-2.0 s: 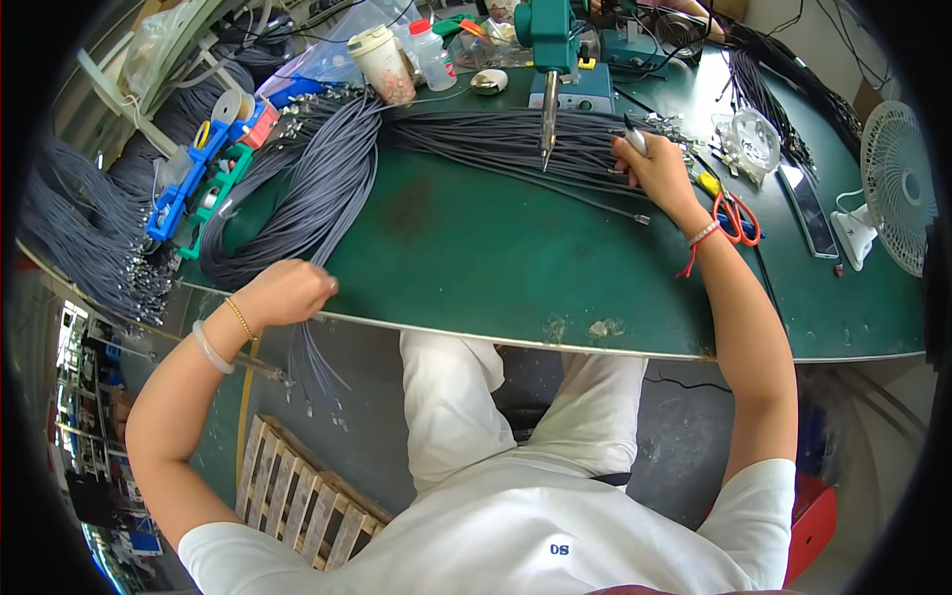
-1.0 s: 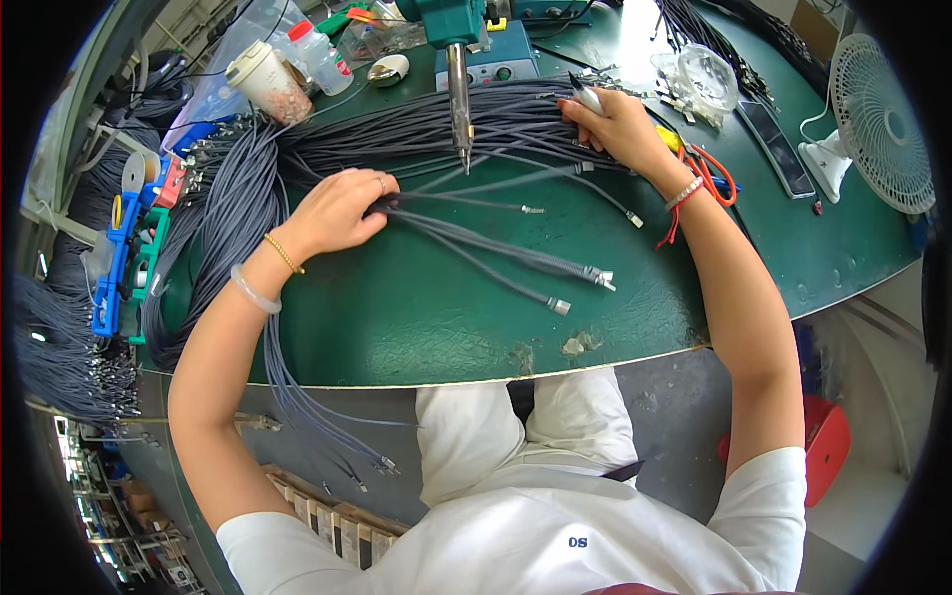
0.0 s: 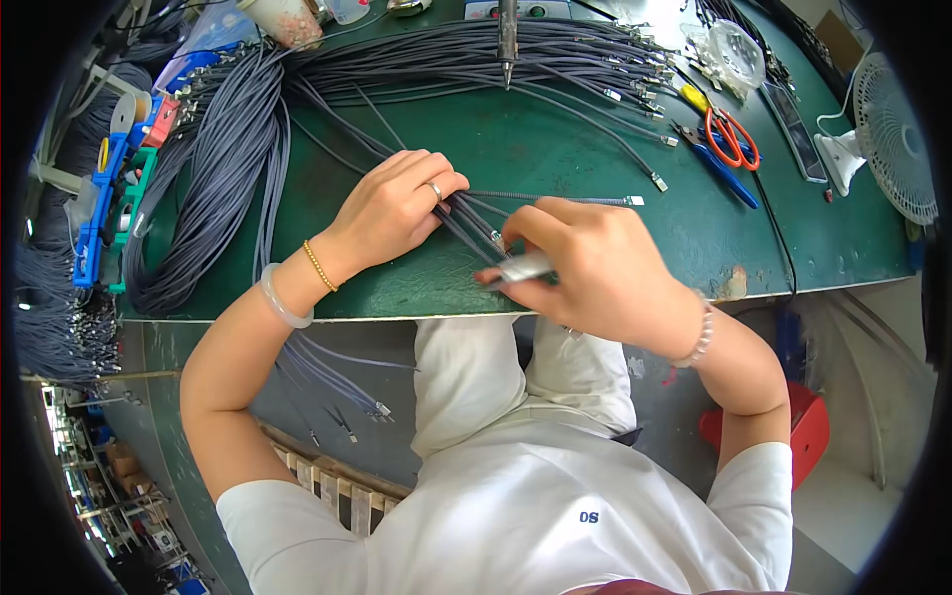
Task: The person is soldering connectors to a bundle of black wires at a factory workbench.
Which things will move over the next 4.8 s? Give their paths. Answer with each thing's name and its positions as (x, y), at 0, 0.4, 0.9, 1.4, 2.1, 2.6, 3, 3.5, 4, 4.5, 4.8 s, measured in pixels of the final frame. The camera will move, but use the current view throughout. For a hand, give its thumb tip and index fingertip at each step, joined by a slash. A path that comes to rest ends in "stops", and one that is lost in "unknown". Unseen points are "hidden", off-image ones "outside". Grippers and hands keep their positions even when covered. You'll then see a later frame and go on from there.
craft knife with white-wrapped handle: (521, 268) (493, 238) (687, 195) (640, 277) (538, 20) (548, 27) (550, 31) (538, 27) (531, 17) stops
small bunch of dark cables with metal connectors: (446, 208) (468, 187) (444, 227) (405, 180) (407, 132) (446, 94) (452, 97) (442, 92) (428, 88) stops
left hand: (433, 203)/(457, 186) (456, 179)/(471, 158) (430, 213)/(437, 194) (503, 269)/(511, 245) (469, 62)/(475, 66) (489, 51)/(487, 53) (496, 53)/(493, 55) (486, 47)/(478, 43) (470, 37)/(461, 31) stops
right hand: (526, 274)/(529, 245) (535, 230)/(541, 223) (646, 188)/(649, 181) (585, 264)/(574, 235) (504, 34)/(499, 46) (512, 36)/(508, 43) (518, 37)/(520, 53) (509, 31)/(511, 51) (500, 22)/(503, 41) stops

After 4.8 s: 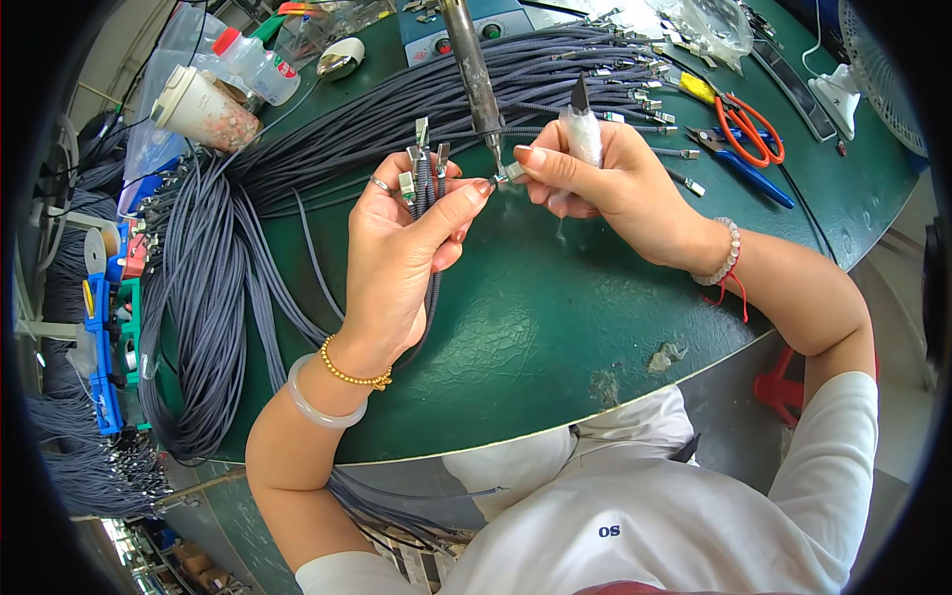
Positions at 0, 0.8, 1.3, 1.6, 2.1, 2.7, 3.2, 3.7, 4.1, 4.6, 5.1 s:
small bunch of dark cables with metal connectors: (431, 299) (461, 297) (473, 287) (475, 285) (476, 288) (468, 290) (468, 293) (473, 298) (475, 297) (481, 290) (488, 285)
left hand: (477, 190)/(453, 171) (502, 196)/(501, 181) (526, 197)/(517, 185) (524, 199)/(512, 180) (525, 200)/(506, 177) (518, 192)/(496, 179) (514, 201)/(512, 181) (526, 209)/(525, 186) (528, 203)/(517, 185) (530, 196)/(521, 180) (535, 194)/(526, 177)
right hand: (529, 154)/(535, 181) (541, 163)/(546, 173) (538, 165)/(541, 172) (543, 162)/(545, 174) (548, 162)/(549, 174) (548, 157)/(548, 177) (543, 163)/(545, 174) (542, 156)/(534, 167) (545, 153)/(536, 163) (551, 153)/(557, 170) (560, 150)/(565, 169)

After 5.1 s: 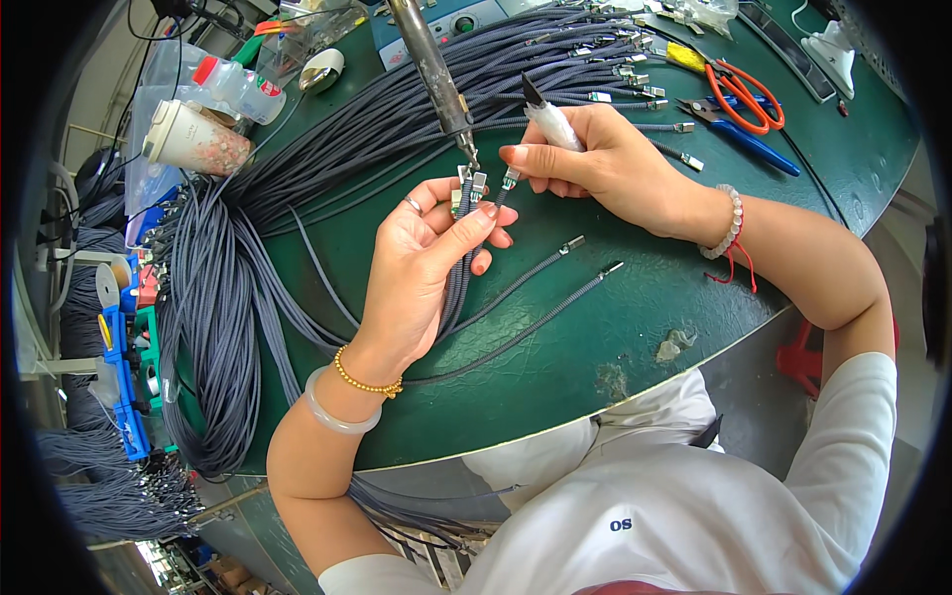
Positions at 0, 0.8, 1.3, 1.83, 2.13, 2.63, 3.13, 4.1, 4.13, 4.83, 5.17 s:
craft knife with white-wrapped handle: (552, 122) (541, 144) (545, 141) (552, 131) (551, 130) (550, 131) (548, 132) (545, 139) (543, 140) (545, 134) (540, 147)
small bunch of dark cables with metal connectors: (451, 308) (454, 316) (453, 318) (456, 321) (447, 326) (446, 326) (445, 327) (435, 335) (434, 336) (446, 338) (447, 338)
left hand: (488, 208)/(483, 189) (500, 227)/(487, 193) (491, 222)/(488, 194) (510, 229)/(511, 199) (492, 215)/(492, 197) (491, 215)/(490, 199) (489, 216)/(492, 201) (462, 207)/(453, 183) (452, 201)/(444, 179) (498, 229)/(493, 215) (505, 241)/(490, 213)
right hand: (509, 157)/(523, 175) (502, 184)/(505, 188) (507, 181)/(510, 186) (509, 169)/(517, 179) (511, 166)/(522, 178) (510, 166)/(521, 181) (510, 170)/(526, 182) (505, 181)/(499, 185) (505, 181)/(498, 185) (506, 171)/(502, 175) (499, 189)/(508, 195)

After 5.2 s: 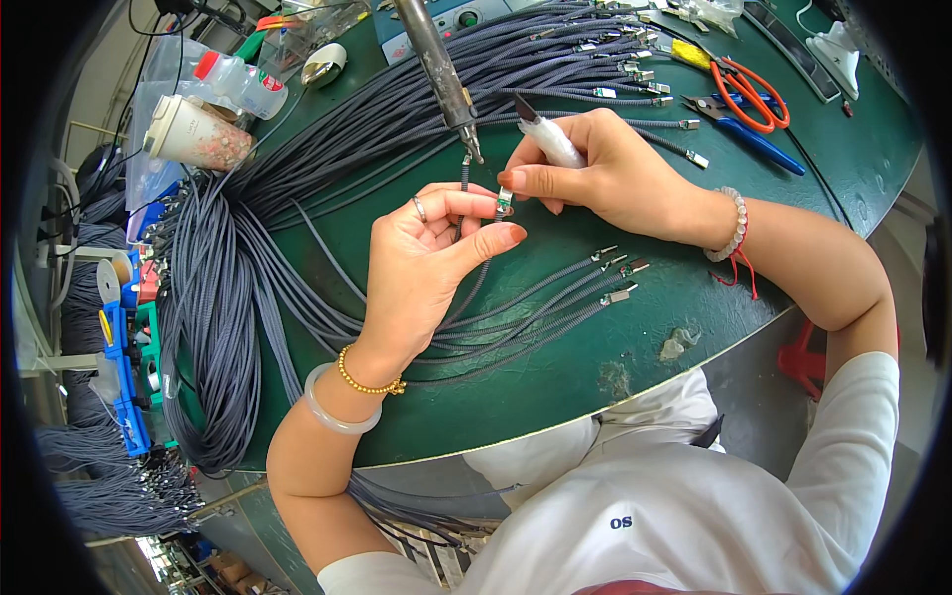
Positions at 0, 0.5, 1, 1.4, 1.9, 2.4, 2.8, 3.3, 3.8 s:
left hand: (513, 234)/(498, 206) (510, 227)/(507, 224) (515, 228)/(508, 209) (509, 225)/(495, 197) (515, 221)/(488, 183) (511, 221)/(496, 201) (495, 204)/(488, 192) (484, 207)/(478, 194) (457, 205)/(451, 188)
right hand: (509, 181)/(516, 187) (509, 170)/(525, 180) (509, 170)/(533, 180) (511, 171)/(539, 180) (516, 172)/(543, 181) (512, 170)/(543, 182) (514, 159)/(524, 170) (513, 165)/(512, 171) (501, 181)/(505, 180)

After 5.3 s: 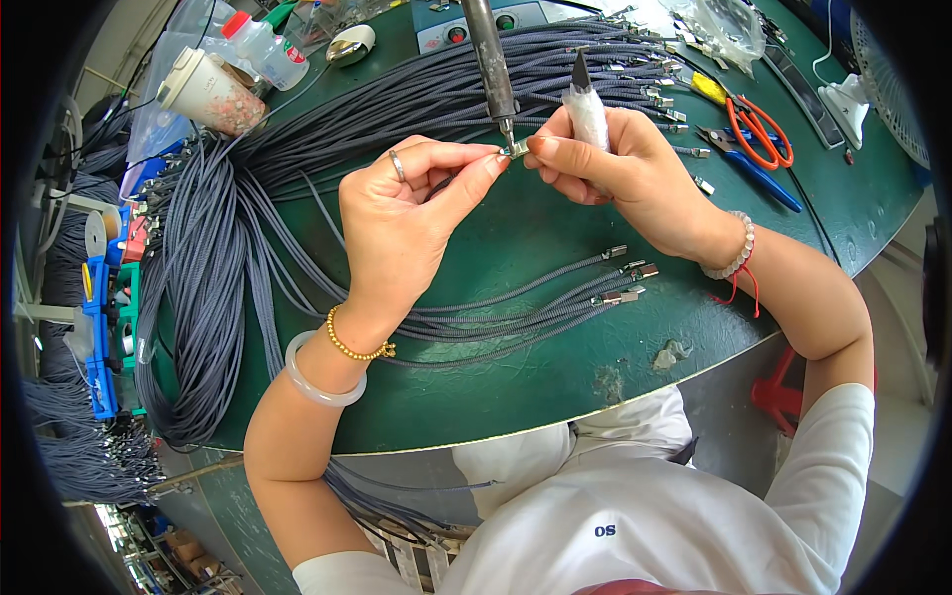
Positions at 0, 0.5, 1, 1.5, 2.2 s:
craft knife with white-wrapped handle: (586, 113) (584, 115) (589, 135) (594, 126) (583, 134)
left hand: (492, 167)/(491, 151) (490, 170)/(488, 153) (495, 179)/(495, 164) (517, 195)/(517, 178) (486, 152)/(476, 145)
right hand: (540, 145)/(538, 162) (540, 150)/(535, 163) (542, 167)/(538, 170) (545, 154)/(539, 151) (534, 133)/(532, 155)

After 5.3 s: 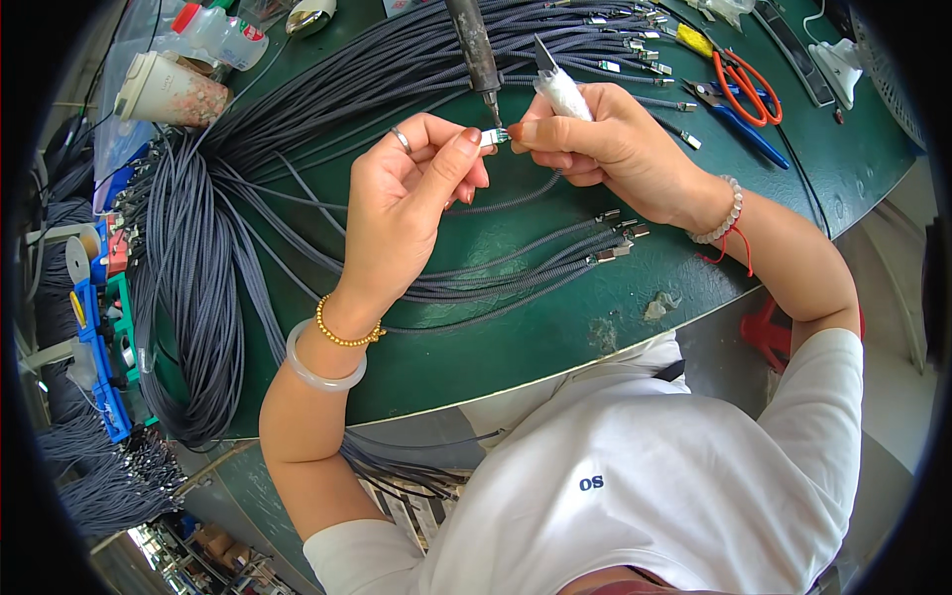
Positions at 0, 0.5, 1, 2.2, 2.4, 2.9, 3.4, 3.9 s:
craft knife with white-wrapped handle: (561, 91) (563, 90) (564, 89) (677, 317) (689, 274) (728, 199) (695, 253) (704, 141)
small bunch of dark cables with metal connectors: (451, 289) (451, 289) (451, 289) (396, 482) (332, 510) (289, 523) (333, 549) (333, 549)
left hand: (474, 136)/(486, 156) (472, 138)/(481, 157) (471, 140)/(480, 158) (415, 558)/(405, 557) (351, 566)/(343, 573) (308, 565)/(304, 569) (305, 452)/(268, 430) (278, 317)/(252, 260)
right hand: (522, 131)/(529, 149) (522, 132)/(525, 151) (521, 133)/(529, 152) (619, 360)/(607, 343) (628, 319)/(609, 298) (666, 254)/(678, 206) (661, 314)/(683, 265) (670, 181)/(696, 128)

